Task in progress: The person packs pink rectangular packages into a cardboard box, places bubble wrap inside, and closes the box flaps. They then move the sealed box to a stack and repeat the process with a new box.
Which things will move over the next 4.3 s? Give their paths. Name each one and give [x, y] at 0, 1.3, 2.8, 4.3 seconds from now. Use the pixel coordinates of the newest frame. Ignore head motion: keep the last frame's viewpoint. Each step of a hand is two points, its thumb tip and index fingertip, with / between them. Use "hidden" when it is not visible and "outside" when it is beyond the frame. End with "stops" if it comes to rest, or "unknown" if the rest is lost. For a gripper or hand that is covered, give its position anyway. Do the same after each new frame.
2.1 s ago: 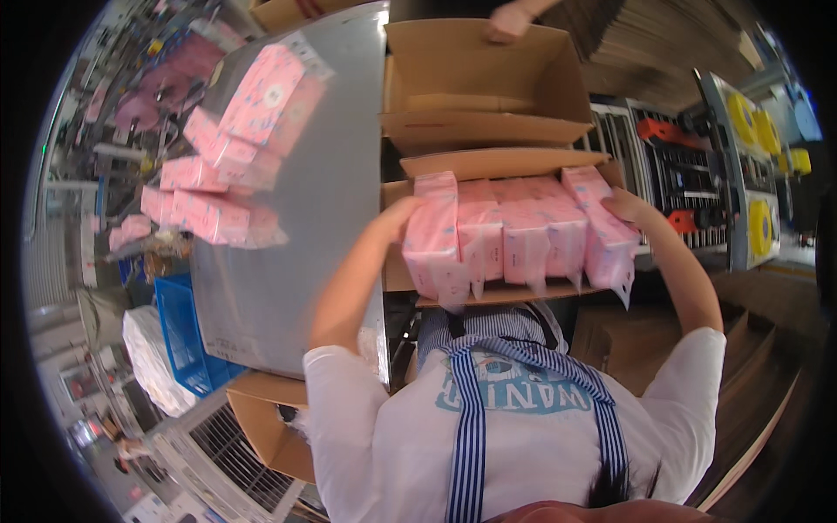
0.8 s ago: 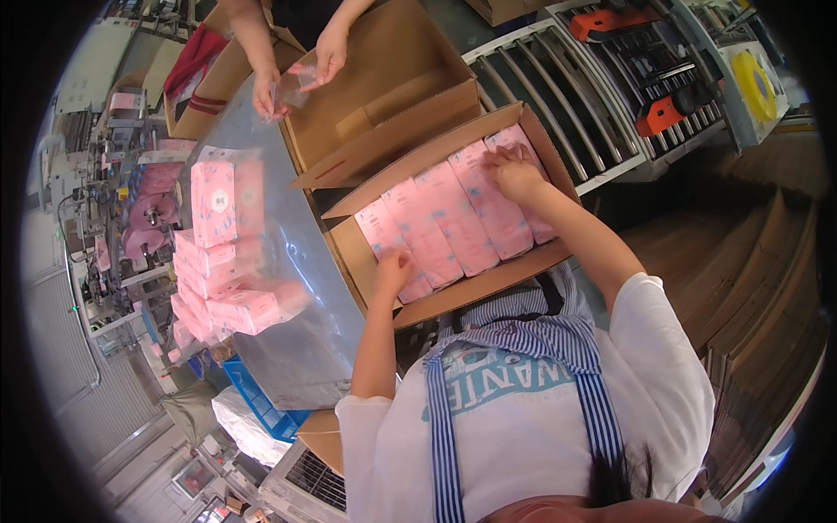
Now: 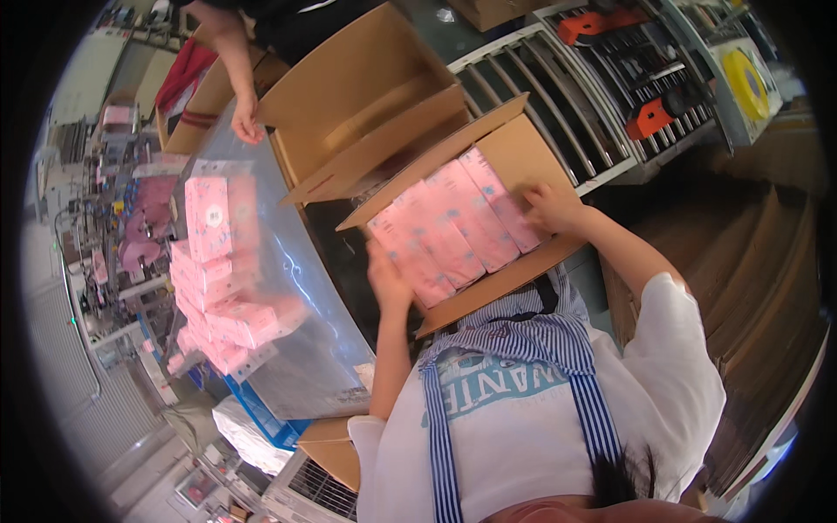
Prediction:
brown cardboard box: [458, 222] [544, 132] hidden hidden
left hand: [401, 258]/[377, 241] [474, 201]/[451, 200] [810, 295]/[796, 300] [671, 350]/[710, 329]
right hand: [532, 231]/[525, 203] [560, 85]/[573, 67] [623, 145]/[628, 128] outside

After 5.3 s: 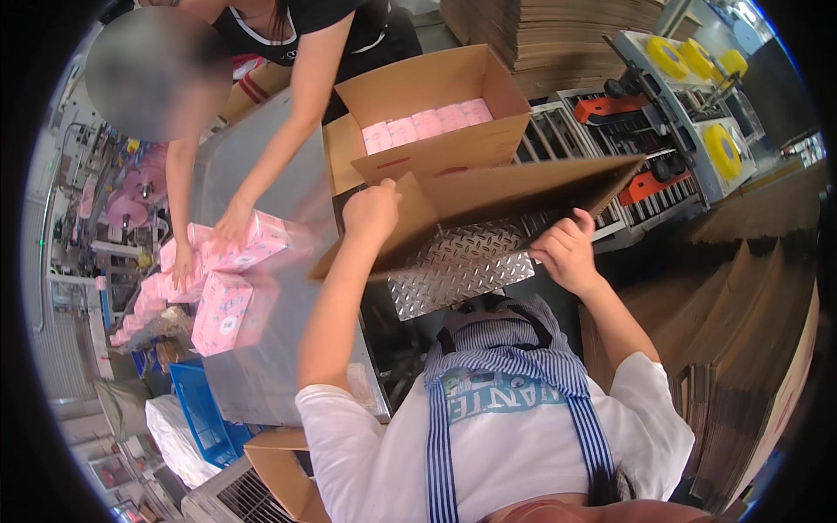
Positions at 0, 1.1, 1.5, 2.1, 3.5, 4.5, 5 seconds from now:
brown cardboard box: [477, 209] [475, 232] [473, 247] [525, 215] [470, 239] [457, 241] [457, 241]
pink rectangular package: [222, 314] [222, 314] [222, 314] [222, 314] [209, 320] [189, 321] [206, 382]
pink rectangular package: hidden hidden hidden hidden [148, 300] [148, 300] [197, 357]
pink rectangular package: hidden [206, 256] [206, 256] [206, 256] [206, 256] [208, 224] [226, 317]
left hand: [395, 198]/[383, 198] [455, 258]/[452, 241] [408, 257]/[382, 235] [421, 243]/[419, 237] [235, 317]/[219, 299] [195, 295]/[184, 317] [240, 365]/[226, 385]
right hand: [537, 253]/[544, 246] [530, 154]/[530, 142] [572, 180]/[569, 187] [616, 175]/[613, 187] [525, 190]/[520, 163] [236, 219]/[225, 190] [250, 301]/[249, 295]

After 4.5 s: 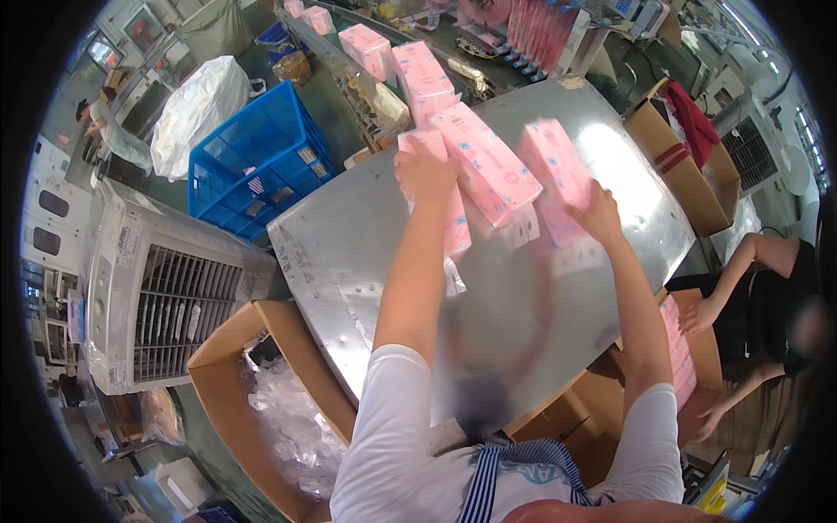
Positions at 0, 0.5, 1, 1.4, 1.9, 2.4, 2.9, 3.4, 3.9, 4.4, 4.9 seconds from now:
pink rectangular package: [435, 194] [371, 293] [353, 363] [353, 363] [350, 380] [373, 401] [555, 432] [551, 416] [556, 409] [524, 404] [551, 416]
pink rectangular package: [485, 162] [418, 280] [394, 354] [394, 354] [394, 354] [408, 372] [575, 442] [571, 414] [569, 425] [537, 424] [560, 427]
pink rectangular package: [558, 174] [468, 266] [437, 327] [437, 327] [437, 327] [461, 358] [601, 460] [586, 429] [584, 442] [572, 444] [572, 444]
pink rectangular package: [424, 81] [424, 81] [504, 158] [558, 279] [540, 296] [574, 362] [636, 497] [598, 468] [604, 465] [584, 466] [591, 465]
pink rectangular package: [368, 50] [368, 50] [368, 50] [468, 148] [487, 314] [505, 362] [613, 473] [591, 438] [589, 451] [563, 451] [579, 446]
left hand: [449, 162]/[403, 142] [388, 282]/[343, 260] [408, 228]/[400, 196] [485, 214]/[487, 207] [344, 346]/[323, 333] [333, 335]/[361, 341] [568, 378]/[557, 391] [575, 389]/[578, 379] [554, 448]/[550, 437] [521, 438]/[516, 421] [545, 445]/[544, 433]
right hand: [568, 211]/[593, 181] [493, 287]/[489, 267] [467, 222]/[462, 207] [574, 350]/[575, 343] [540, 309]/[537, 278] [579, 362]/[554, 353] [648, 468]/[634, 470] [605, 424]/[611, 412] [554, 472]/[557, 462] [542, 466]/[574, 462] [537, 450]/[548, 438]

